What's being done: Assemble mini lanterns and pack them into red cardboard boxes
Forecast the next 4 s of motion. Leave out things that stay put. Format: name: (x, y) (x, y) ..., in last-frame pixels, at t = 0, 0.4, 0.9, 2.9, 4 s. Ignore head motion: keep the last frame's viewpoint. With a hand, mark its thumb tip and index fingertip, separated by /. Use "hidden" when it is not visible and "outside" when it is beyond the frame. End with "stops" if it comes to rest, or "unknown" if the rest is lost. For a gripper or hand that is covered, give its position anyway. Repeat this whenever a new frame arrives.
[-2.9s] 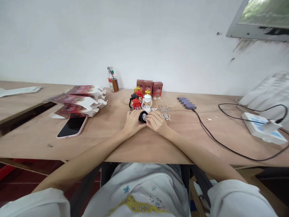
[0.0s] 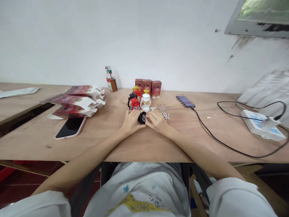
black mini lantern: (141, 118) (141, 117) (141, 115) (146, 110) (144, 111)
left hand: (146, 123)/(145, 113) (144, 121)/(144, 112) (145, 120)/(143, 110) (152, 122)/(157, 119) (147, 123)/(150, 122)
right hand: (147, 118)/(145, 120) (146, 117)/(145, 119) (145, 119)/(146, 118) (173, 106)/(170, 106) (156, 92)/(155, 81)

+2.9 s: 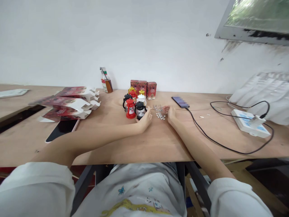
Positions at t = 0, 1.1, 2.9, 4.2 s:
black mini lantern: (140, 111) (137, 104) stops
red cardboard box: (152, 90) (149, 89) (138, 104) (139, 106)
left hand: (147, 123)/(152, 120) (143, 124)/(145, 123) (129, 105)/(127, 99) (131, 107)/(129, 100)
right hand: (168, 106)/(165, 107) (151, 93)/(150, 82) (163, 103)/(158, 100) (153, 110)/(153, 109)

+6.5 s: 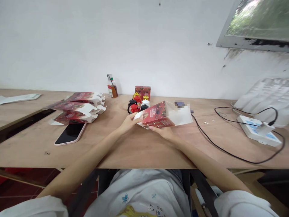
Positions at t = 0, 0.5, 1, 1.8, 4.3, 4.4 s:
red cardboard box: (156, 116) (157, 119) (158, 120) (152, 112) (80, 92) (81, 92)
left hand: (144, 118)/(146, 115) (145, 121)/(147, 122) (143, 122)/(150, 128) (152, 129)/(152, 130) (81, 86)/(64, 81) (78, 89)/(60, 87)

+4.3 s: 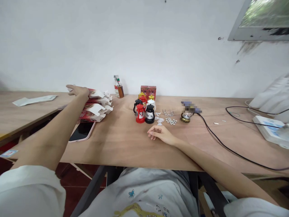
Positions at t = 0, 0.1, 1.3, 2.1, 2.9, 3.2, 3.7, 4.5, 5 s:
bronze mini lantern: (186, 115) (186, 115) (164, 115) (152, 120) (151, 118) (156, 124) (153, 120) (154, 121) (146, 121)
left hand: (90, 87)/(75, 83) (88, 90)/(72, 88) (155, 127)/(155, 124) (154, 126)/(147, 122) (151, 123)/(145, 120) (154, 128)/(149, 124) (152, 125)/(147, 121) (153, 126)/(147, 119) (152, 126)/(148, 115)
right hand: (148, 133)/(148, 134) (149, 130)/(150, 131) (163, 122)/(170, 111) (156, 126)/(159, 122) (173, 112)/(170, 114) (167, 121)/(164, 122) (166, 115)/(167, 121) (192, 107)/(190, 109) (175, 115)/(175, 115)

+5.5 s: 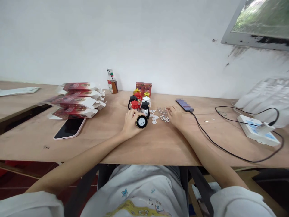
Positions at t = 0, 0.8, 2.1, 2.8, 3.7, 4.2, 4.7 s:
white battery cover: (142, 122) (144, 126) (144, 126) (144, 125) (150, 122) hidden hidden
left hand: (144, 124)/(144, 116) (146, 128)/(148, 122) stops
right hand: (167, 110)/(165, 110) (144, 127)/(145, 129) (157, 108)/(155, 105) (149, 124)/(146, 125) (151, 118)/(152, 121) (152, 120)/(152, 120) (144, 127)/(144, 128)

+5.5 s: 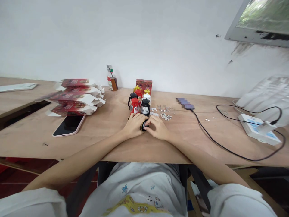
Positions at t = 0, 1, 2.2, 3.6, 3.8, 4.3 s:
right hand: (144, 127)/(146, 127) (145, 126)/(147, 128) (145, 125)/(144, 126) (146, 125)/(144, 126) (147, 125)/(145, 127) (153, 116)/(154, 118)

